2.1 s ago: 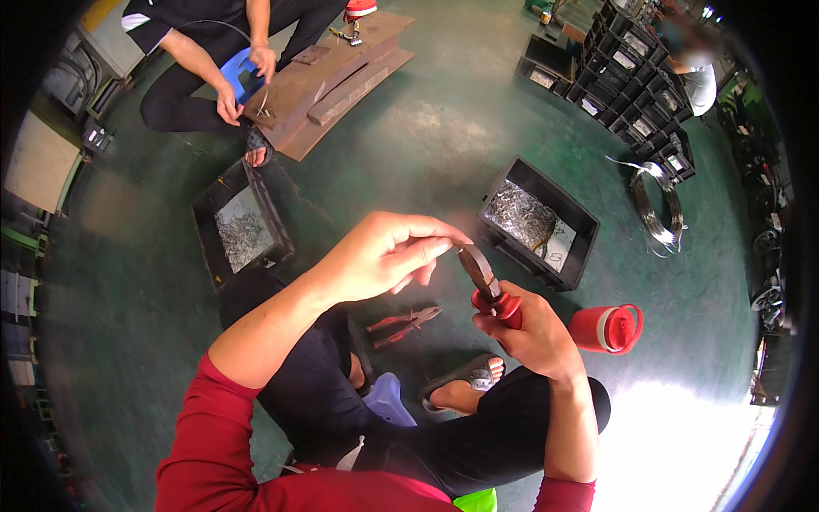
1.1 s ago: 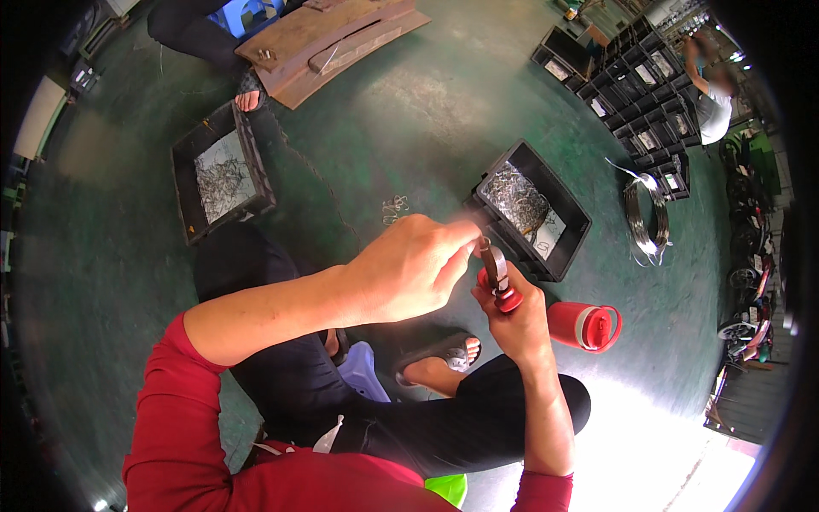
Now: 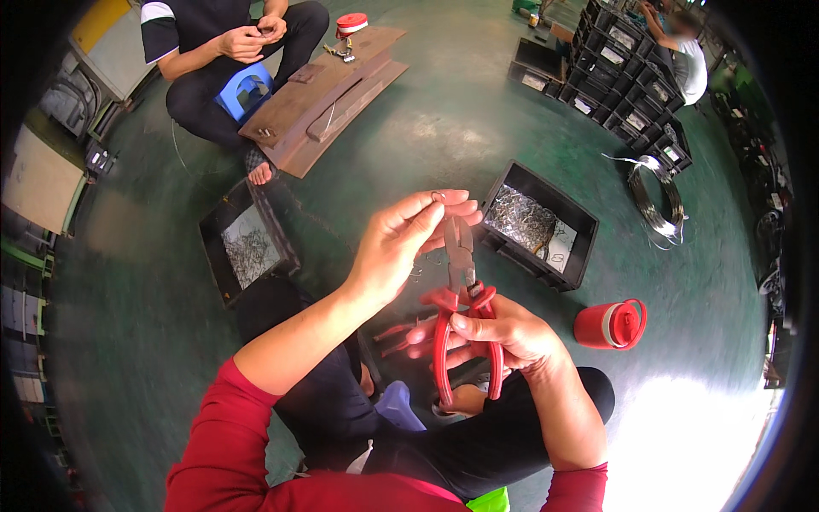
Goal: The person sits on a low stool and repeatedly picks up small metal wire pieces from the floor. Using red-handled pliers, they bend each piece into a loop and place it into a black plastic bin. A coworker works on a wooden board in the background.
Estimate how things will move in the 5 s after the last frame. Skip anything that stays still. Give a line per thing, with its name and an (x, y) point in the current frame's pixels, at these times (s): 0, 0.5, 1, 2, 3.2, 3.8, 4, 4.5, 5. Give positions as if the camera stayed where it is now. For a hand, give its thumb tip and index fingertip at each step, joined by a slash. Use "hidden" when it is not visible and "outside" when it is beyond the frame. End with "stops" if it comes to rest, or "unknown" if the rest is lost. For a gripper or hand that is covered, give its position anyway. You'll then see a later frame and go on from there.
red-handled cutting pliers: (465, 301) (472, 303) (460, 305) (492, 295) (497, 290) (503, 287) (506, 290) (507, 291) (502, 279)
small metal wire piece: (438, 202) (428, 203) (433, 214) (462, 241) (466, 249) (467, 251) (470, 255) (474, 258) (468, 240)
left hand: (437, 203)/(462, 194) (426, 199)/(457, 195) (437, 211)/(466, 205) (444, 247)/(460, 239) (448, 256)/(471, 248) (447, 258)/(451, 269) (448, 264)/(452, 277) (449, 270)/(459, 280) (451, 251)/(461, 261)
right hand: (453, 316)/(425, 301) (459, 325)/(437, 303) (451, 324)/(424, 314) (479, 314)/(483, 303) (481, 305)/(490, 294) (488, 299)/(497, 286) (490, 297)/(497, 284) (490, 292)/(496, 278) (487, 291)/(491, 276)

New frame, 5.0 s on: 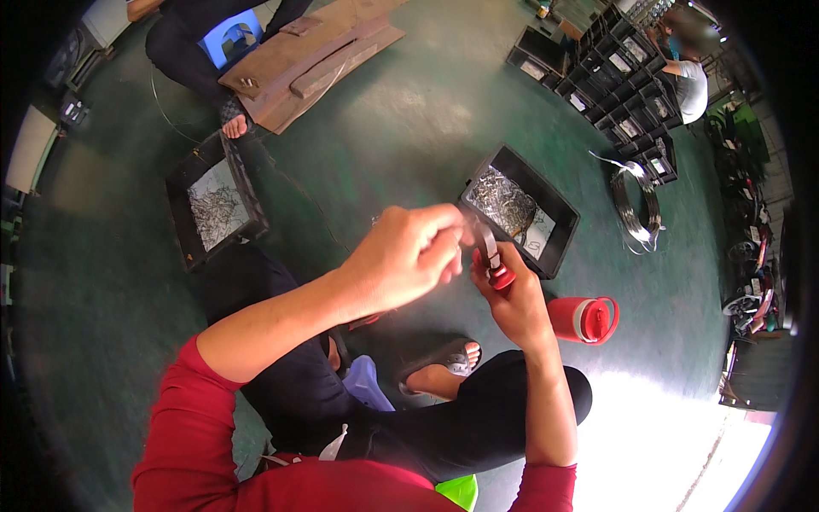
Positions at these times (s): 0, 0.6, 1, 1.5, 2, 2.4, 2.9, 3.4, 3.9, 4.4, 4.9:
red-handled cutting pliers: (495, 265) (479, 287) (540, 271) (621, 278) (594, 293) (569, 284) (570, 276) (507, 297) (481, 309) (556, 262) (526, 242)
small metal wire piece: (467, 220) (446, 179) (444, 206) hidden hidden hidden hidden hidden hidden hidden hidden
left hand: (455, 231)/(461, 243) (444, 185)/(459, 187) (435, 219)/(444, 211) (531, 155)/(535, 140) (399, 229)/(403, 225) (405, 245)/(404, 240) (502, 256)/(505, 242) (455, 338)/(498, 343) (451, 358)/(492, 363) (483, 270)/(491, 251) (456, 222)/(463, 215)
right hand: (478, 276)/(483, 260) (461, 307)/(453, 277) (521, 283)/(515, 249) (611, 275)/(602, 252) (572, 293)/(571, 271) (550, 290)/(546, 268) (548, 278)/(541, 270) (478, 321)/(475, 303) (466, 341)/(458, 328) (513, 255)/(523, 247) (494, 243)/(502, 236)

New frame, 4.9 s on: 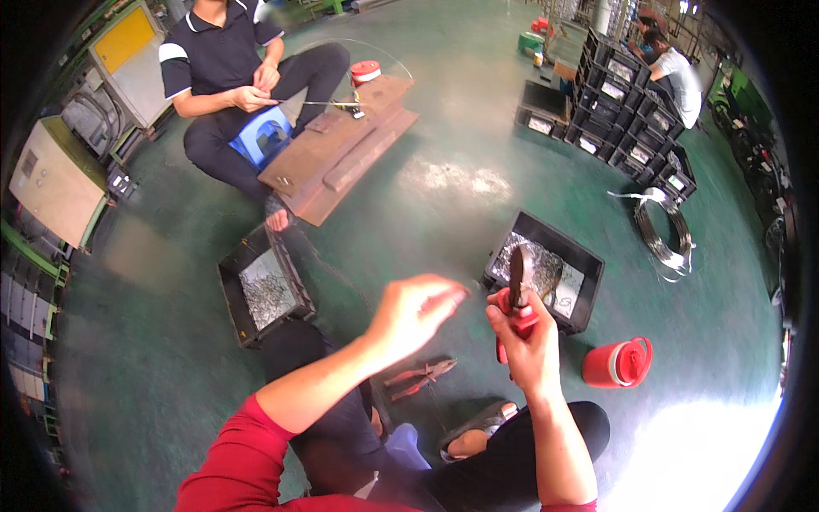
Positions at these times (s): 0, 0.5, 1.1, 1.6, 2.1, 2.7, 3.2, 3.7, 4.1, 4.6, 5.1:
red-handled cutting pliers: (520, 305) (486, 342) (485, 339) (484, 343) (484, 342) (490, 338) (487, 335) stops
small metal wire piece: (463, 293) (450, 275) (455, 287) (455, 291) (455, 292) (456, 301) (452, 305) (456, 302) (460, 285) (460, 292) (458, 295)
left hand: (457, 297)/(464, 290) (436, 283)/(447, 272) (441, 293)/(454, 284) (441, 297)/(454, 288) (440, 298)/(454, 291) (449, 307)/(454, 321) (442, 310)/(443, 327) (450, 307)/(457, 324) (449, 291)/(461, 289) (448, 296)/(466, 294) (446, 303)/(453, 302)
right hand: (489, 310)/(499, 303) (467, 356)/(474, 343) (466, 355)/(472, 344) (465, 357)/(471, 349) (465, 358)/(470, 350) (471, 351)/(485, 345) (469, 346)/(484, 337) (468, 333)/(486, 326) (470, 337)/(483, 334) (470, 352)/(476, 342) (473, 337)/(491, 331)

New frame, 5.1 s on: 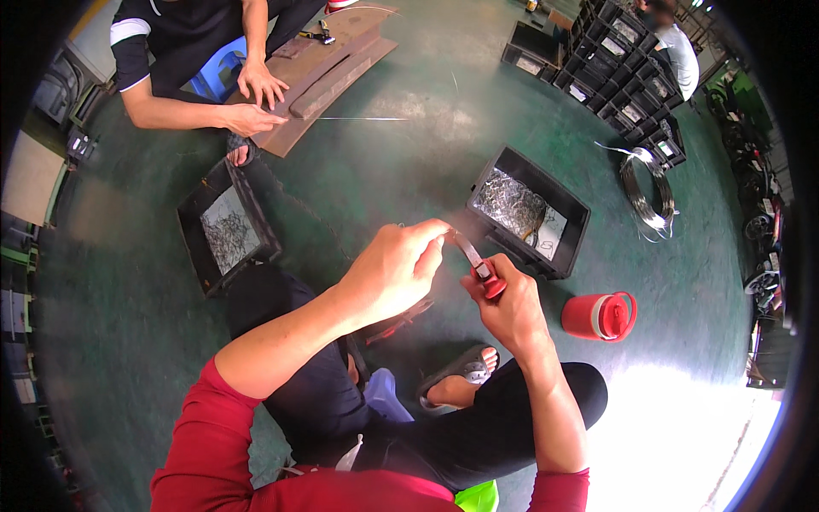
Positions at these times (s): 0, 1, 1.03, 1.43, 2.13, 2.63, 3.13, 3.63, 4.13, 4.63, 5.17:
red-handled cutting pliers: (482, 273) (464, 302) (460, 305) (460, 303) (485, 278) (486, 282) (485, 282) (501, 275) (480, 297) (475, 301) (474, 306)
small metal wire piece: (448, 232) (427, 196) (427, 195) (436, 198) (443, 228) (447, 233) (442, 241) (442, 238) (445, 246) (444, 257) (441, 265)
left hand: (437, 241)/(443, 240) (427, 193)/(449, 199) (428, 194)/(450, 197) (433, 201)/(462, 189) (434, 233)/(438, 231) (435, 235)/(432, 260) (434, 243)/(420, 284) (430, 238)/(417, 280) (434, 247)/(447, 246) (432, 254)/(450, 254) (432, 268)/(442, 270)
right hand: (463, 280)/(482, 274) (445, 308)/(441, 299) (445, 311)/(435, 302) (452, 304)/(421, 311) (468, 292)/(485, 283) (470, 296)/(484, 287) (480, 287)/(498, 275) (505, 280)/(511, 264) (465, 313)/(473, 300) (458, 321)/(465, 310) (456, 325)/(461, 318)

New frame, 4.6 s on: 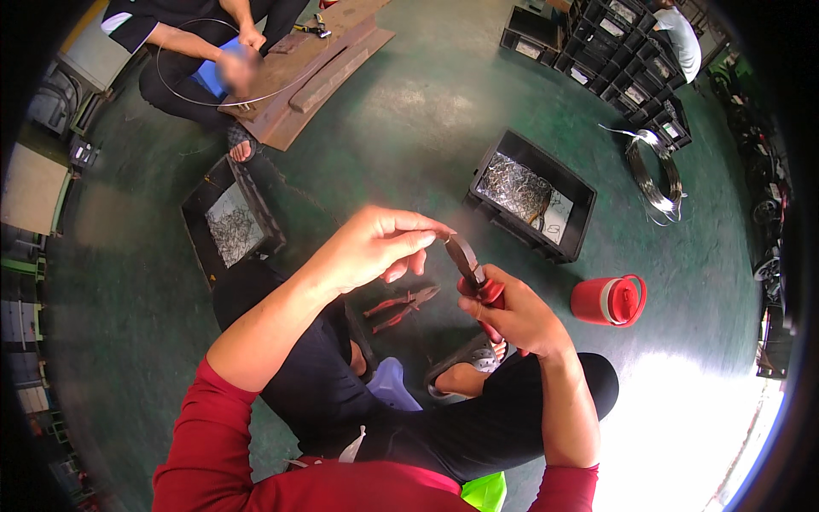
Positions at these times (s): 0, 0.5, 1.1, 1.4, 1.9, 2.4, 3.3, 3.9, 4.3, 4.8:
left hand: (429, 234)/(449, 235) (430, 249)/(441, 251) (423, 250)/(433, 248) (420, 240)/(446, 237) (430, 245)/(443, 252) (429, 251)/(448, 262) (422, 228)/(419, 204) (428, 257)/(417, 262) (433, 246)/(440, 252) (437, 246)/(459, 239)

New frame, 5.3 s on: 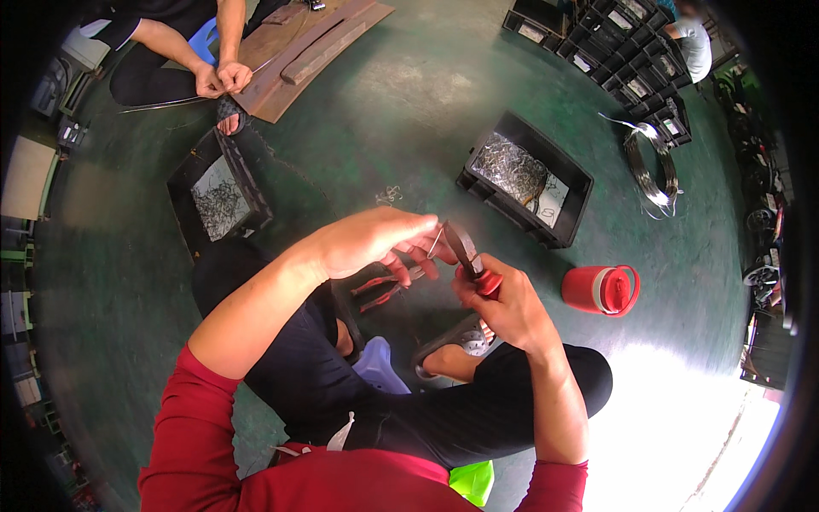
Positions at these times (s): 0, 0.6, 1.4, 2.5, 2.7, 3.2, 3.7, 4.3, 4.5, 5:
red-handled cutting pliers: (476, 270) (511, 266) (484, 264) (476, 263) (477, 263) (479, 254) (506, 302) (513, 309) (511, 309) (525, 278)
small metal wire piece: (436, 239) (477, 230) (445, 229) (434, 222) (436, 221) (441, 215) hidden hidden hidden hidden
small metal wire piece: hidden hidden hidden hidden hidden hidden hidden hidden (394, 194) (471, 151)
left hand: (433, 222)/(456, 233) (420, 229)/(446, 207) (434, 230)/(447, 229) (425, 234)/(447, 232) (426, 234)/(444, 238) (431, 230)/(447, 222) (526, 139)/(507, 121) (389, 214)/(388, 210) (393, 217)/(392, 212) (466, 158)/(467, 164)
right hand: (459, 287)/(465, 279) (485, 278)/(494, 277) (465, 281)/(476, 275) (463, 274)/(478, 266) (462, 274)/(478, 267) (469, 265)/(485, 257) (507, 316)/(519, 306) (523, 322)/(527, 304) (520, 320)/(525, 303) (514, 291)/(523, 276)

